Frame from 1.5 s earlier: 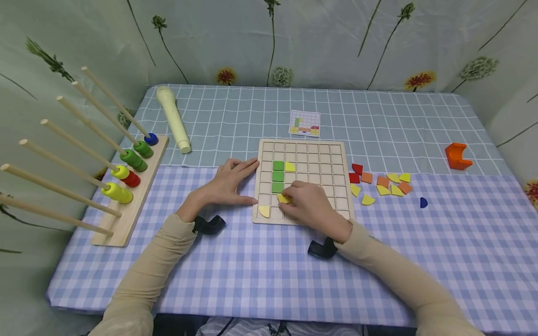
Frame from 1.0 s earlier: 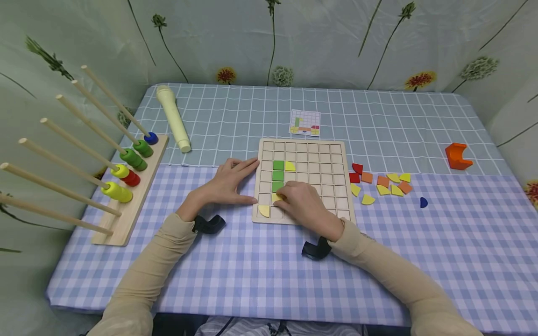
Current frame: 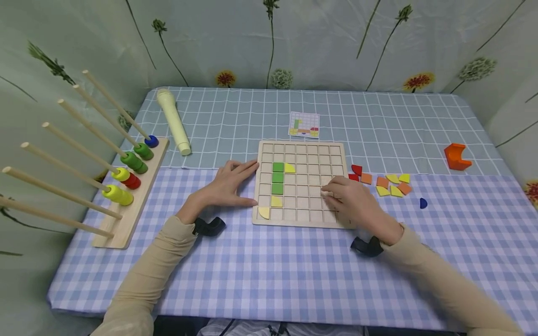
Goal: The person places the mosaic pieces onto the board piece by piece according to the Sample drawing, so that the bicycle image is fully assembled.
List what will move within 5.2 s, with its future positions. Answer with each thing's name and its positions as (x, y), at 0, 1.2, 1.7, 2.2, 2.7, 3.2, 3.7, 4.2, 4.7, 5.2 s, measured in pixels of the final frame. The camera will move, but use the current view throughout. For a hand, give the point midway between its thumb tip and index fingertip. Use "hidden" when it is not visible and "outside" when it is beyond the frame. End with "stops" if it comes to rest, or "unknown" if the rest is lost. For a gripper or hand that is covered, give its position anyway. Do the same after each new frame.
yellow quarter-circle tile: hidden (356, 192) (361, 194) (359, 193) (333, 190) (302, 194) (274, 199) (263, 200) stops
right hand: (322, 194) (353, 195) (357, 199) (359, 196) (333, 193) (300, 197) (273, 200) (260, 201) (260, 202) (275, 201)

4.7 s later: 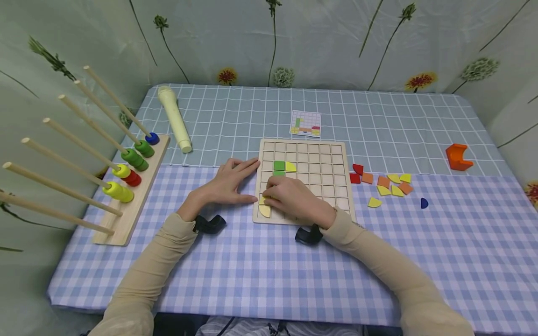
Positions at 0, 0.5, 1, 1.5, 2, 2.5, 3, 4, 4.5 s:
yellow quarter-circle tile: (374, 203) (374, 203) (374, 203) (374, 203) (373, 201) (370, 202) (356, 201) (300, 209) (284, 213)
right hand: (261, 200) (276, 199) (316, 201) (355, 200) (372, 205) (368, 205) (354, 204) (297, 212) (279, 215)

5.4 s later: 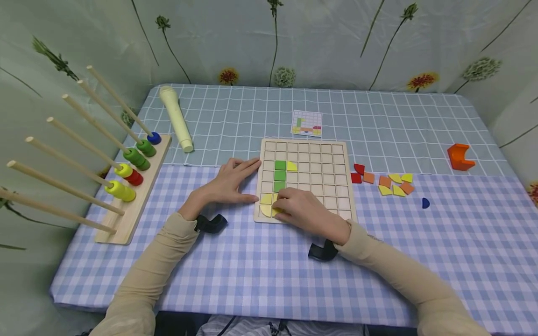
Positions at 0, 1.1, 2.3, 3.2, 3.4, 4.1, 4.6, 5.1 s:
orange square tile: (368, 177) hidden (368, 178) (360, 183) (352, 187) (316, 196) (299, 200) (292, 200)
right hand: (271, 214) (334, 185) (370, 178) (360, 184) (351, 189) (314, 198) (295, 201) (288, 202)

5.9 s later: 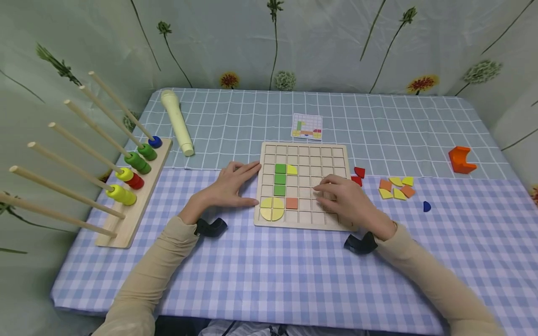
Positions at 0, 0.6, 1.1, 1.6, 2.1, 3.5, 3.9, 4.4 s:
orange square tile: (385, 185) hidden hidden (384, 184) (384, 183) (336, 199) (318, 202) (305, 203)
right hand: (314, 196) (360, 189) (380, 186) (386, 186) (385, 185) (335, 201) (315, 204) (302, 205)

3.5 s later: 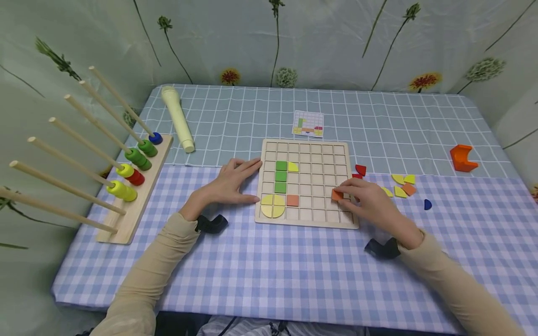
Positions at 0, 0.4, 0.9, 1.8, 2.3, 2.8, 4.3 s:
orange square tile: (337, 196) (319, 199) (306, 201) stops
right hand: (336, 198) (316, 201) (303, 203) (302, 204) (329, 198) (371, 192) (411, 192)

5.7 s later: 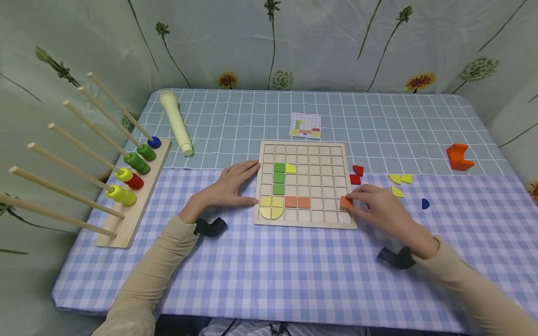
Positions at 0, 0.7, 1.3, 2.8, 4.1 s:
orange square tile: (346, 203) (323, 204) (317, 203) stops
dark blue semicircle tile: (425, 203) (425, 203) (425, 203) (424, 204) (391, 202)
right hand: (346, 205) (322, 205) (323, 204) (423, 205) (392, 207)

